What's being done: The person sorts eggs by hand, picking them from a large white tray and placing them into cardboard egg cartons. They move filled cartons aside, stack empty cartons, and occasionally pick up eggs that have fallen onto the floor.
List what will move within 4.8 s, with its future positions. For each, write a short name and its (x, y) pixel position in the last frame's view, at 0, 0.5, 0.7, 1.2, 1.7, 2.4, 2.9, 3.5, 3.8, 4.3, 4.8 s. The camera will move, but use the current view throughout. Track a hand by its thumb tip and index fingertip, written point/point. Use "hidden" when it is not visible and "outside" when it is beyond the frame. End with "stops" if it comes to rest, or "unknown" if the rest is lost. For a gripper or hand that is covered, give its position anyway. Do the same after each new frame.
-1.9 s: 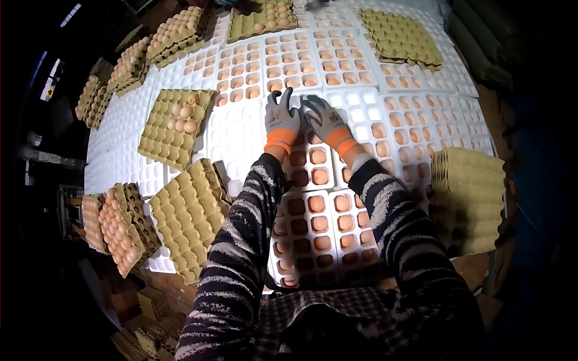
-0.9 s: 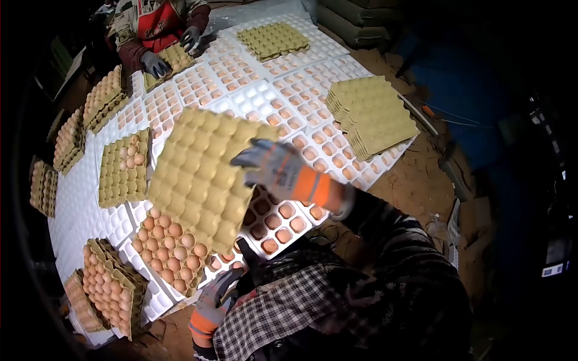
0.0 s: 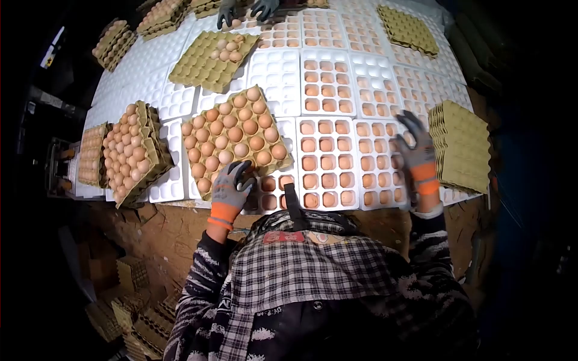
handful of brown eggs: hidden (291, 130) (271, 135) (265, 120) (297, 97) (290, 74) hidden hidden hidden hidden hidden
handful of brown eggs: hidden (237, 150) (244, 132) (248, 123) (263, 93) (275, 76) hidden hidden hidden hidden hidden
handful of brown eggs: hidden hidden hidden hidden hidden hidden (258, 102) (260, 78) (240, 102) (303, 78) (379, 81)
handful of brown eggs: hidden hidden hidden hidden hidden hidden (244, 110) (239, 110) (223, 106) (210, 111) (304, 72)
left hand: (251, 183)/(248, 163) (244, 148)/(243, 135) (256, 147)/(251, 137) (247, 128)/(245, 115) (263, 98)/(261, 87) (279, 79)/(280, 68) (243, 112)/(238, 103) (241, 117)/(236, 106) (223, 106)/(222, 98) (206, 115)/(207, 106) (303, 80)/(301, 64)
right hand: (399, 137)/(397, 116) (279, 139)/(275, 122) (272, 140)/(272, 126) (266, 126)/(264, 112) (289, 100)/(291, 91) (289, 72)/(283, 63) (260, 108)/(254, 96) (257, 80)/(254, 73) (243, 104)/(242, 96) (308, 81)/(295, 65) (378, 83)/(379, 74)

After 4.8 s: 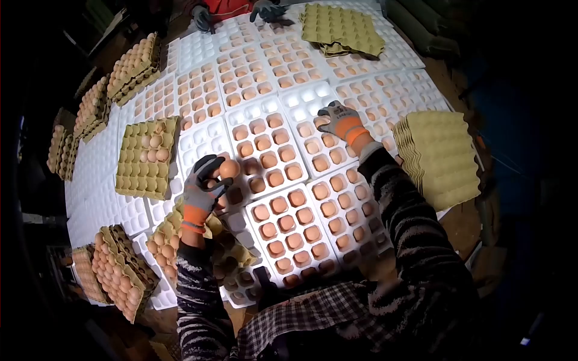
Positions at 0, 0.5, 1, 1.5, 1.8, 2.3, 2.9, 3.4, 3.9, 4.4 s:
handful of brown eggs: (226, 170) (290, 95) hidden hidden hidden hidden hidden hidden hidden hidden
handful of brown eggs: hidden hidden hidden hidden (184, 257) (162, 241) (169, 241) (246, 131) (248, 111) (260, 104)
handful of brown eggs: hidden hidden hidden hidden (172, 269) (159, 258) (155, 261) (157, 258) (190, 181) (212, 130)
left hand: (228, 182)/(219, 160) (287, 100)/(297, 92) (285, 116)/(283, 102) (172, 280)/(161, 267) (175, 273)/(165, 263) (160, 263)/(152, 253) (161, 264)/(148, 255) (163, 266)/(156, 254) (196, 189)/(185, 171) (216, 128)/(216, 119)
right hand: (322, 125)/(321, 111) (322, 99)/(317, 92) (335, 89)/(337, 74) (200, 247)/(185, 236) (189, 258)/(184, 248) (167, 246)/(162, 227) (170, 238)/(168, 226) (247, 135)/(254, 130) (245, 115)/(244, 108) (278, 105)/(273, 87)

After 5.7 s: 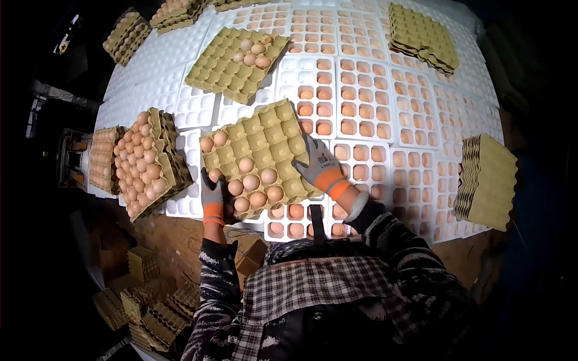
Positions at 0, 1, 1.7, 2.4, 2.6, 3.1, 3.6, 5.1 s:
cardboard egg tray: (257, 158) (402, 155) stops
handful of brown eggs: hidden (387, 189) (433, 159) (396, 168) (326, 185) (293, 196) hidden hidden
handful of brown eggs: hidden (372, 187) (357, 142) (266, 175) (247, 186) (274, 184) hidden hidden
handful of brown eggs: hidden hidden hidden hidden hidden hidden (417, 189) (400, 136)
left hand: (221, 177)/(206, 168) (367, 200)/(377, 180) (358, 144)/(356, 137) (255, 170)/(270, 165) (249, 191)/(248, 180) (274, 182)/(277, 162) (311, 175)/(316, 157) (294, 129)/(308, 126)
right hand: (293, 163)/(305, 137) (389, 199)/(386, 183) (430, 160)/(429, 141) (401, 176)/(386, 153) (322, 191)/(329, 179) (292, 191)/(291, 176) (415, 190)/(418, 173) (408, 139)/(393, 122)

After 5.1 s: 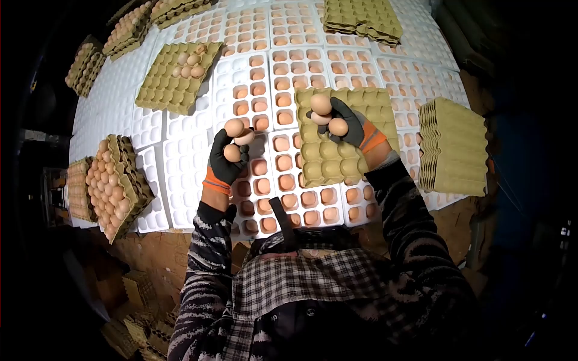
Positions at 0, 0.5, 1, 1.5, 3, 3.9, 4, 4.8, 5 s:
cardboard egg tray: (348, 135) (348, 135) (348, 135) (347, 131) (462, 152) outside outside stops
stack of empty cardboard egg trays: (452, 148) (452, 148) (452, 148) (452, 148) (456, 153) outside (367, 6) (366, 6) (363, 4)
handful of brown eggs: (326, 116) (239, 135) hidden hidden hidden hidden hidden hidden hidden
handful of brown eggs: (238, 138) (216, 155) (202, 129) hidden hidden hidden hidden hidden hidden
left hand: (223, 130)/(238, 125) (218, 162)/(212, 146) (207, 123)/(200, 110) (231, 101)/(230, 86) (262, 199)/(255, 178) (261, 193)/(253, 172) stops
right hand: (332, 116)/(318, 103) (237, 149)/(232, 137) (211, 109)/(205, 97) (297, 153)/(318, 124) (459, 181)/(457, 175) (419, 3)/(422, 6) (414, 9)/(417, 12) (406, 2)/(413, 2) (433, 8)/(439, 13)

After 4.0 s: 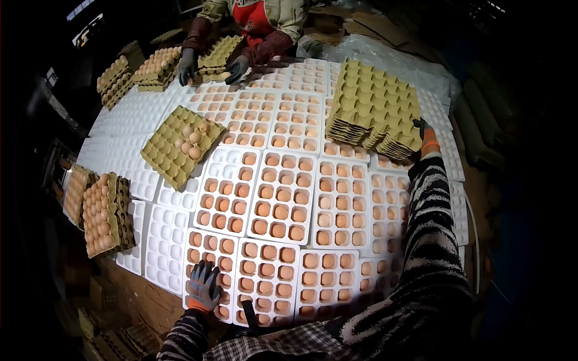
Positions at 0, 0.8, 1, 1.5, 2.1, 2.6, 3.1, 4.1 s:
handful of brown eggs: hidden hidden hidden hidden hidden (108, 224) (98, 212) (169, 271)
handful of brown eggs: hidden hidden hidden hidden hidden (90, 240) (97, 230) (147, 265)
left hand: (219, 287)/(217, 268) (219, 289)/(218, 269) (219, 288)/(216, 269) (215, 288)/(214, 270) (173, 297)/(178, 286) (88, 246)/(86, 235) (94, 233)/(92, 225) (143, 273)/(144, 260)
right hand: (423, 119)/(428, 120) (418, 108)/(426, 107) (442, 122)/(449, 125) (374, 105)/(369, 109) (102, 246)/(94, 231) (93, 235)/(95, 218) (81, 224)/(85, 205) (156, 282)/(154, 272)

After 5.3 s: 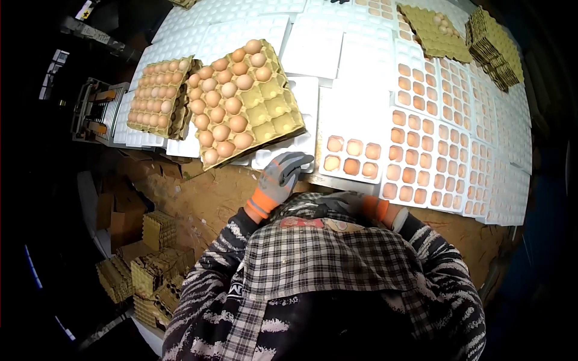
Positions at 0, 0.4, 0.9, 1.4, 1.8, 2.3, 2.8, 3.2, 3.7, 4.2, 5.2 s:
handful of brown eggs: hidden (227, 141) (233, 125) (205, 122) (313, 155) (303, 147) hidden hidden hidden hidden hidden
handful of brown eggs: hidden (205, 158) (192, 139) (189, 119) (221, 183) (263, 158) (284, 156) hidden hidden hidden hidden
handful of brown eggs: hidden hidden hidden hidden hidden hidden hidden hidden (224, 103) (213, 76) (386, 103)
handful of brown eggs: hidden hidden hidden hidden hidden hidden hidden (221, 145) (196, 142) (166, 112) (275, 107)
left hand: (296, 171)/(308, 158) (216, 166)/(206, 147) (200, 148)/(193, 128) (199, 132)/(192, 114) (234, 193)/(232, 174) (265, 171)/(268, 155) (339, 139)/(346, 117) (291, 140)/(292, 117) (204, 151)/(195, 134) (179, 115)/(176, 102) (283, 121)/(278, 93)
right hand: (338, 196)/(329, 189) (235, 152)/(227, 139) (234, 132)/(228, 121) (213, 130)/(201, 120) (311, 161)/(314, 148) (304, 157)/(304, 140) (356, 124)/(353, 109) (350, 112)/(350, 95) (224, 104)/(223, 94) (210, 80)/(213, 74) (379, 102)/(384, 100)

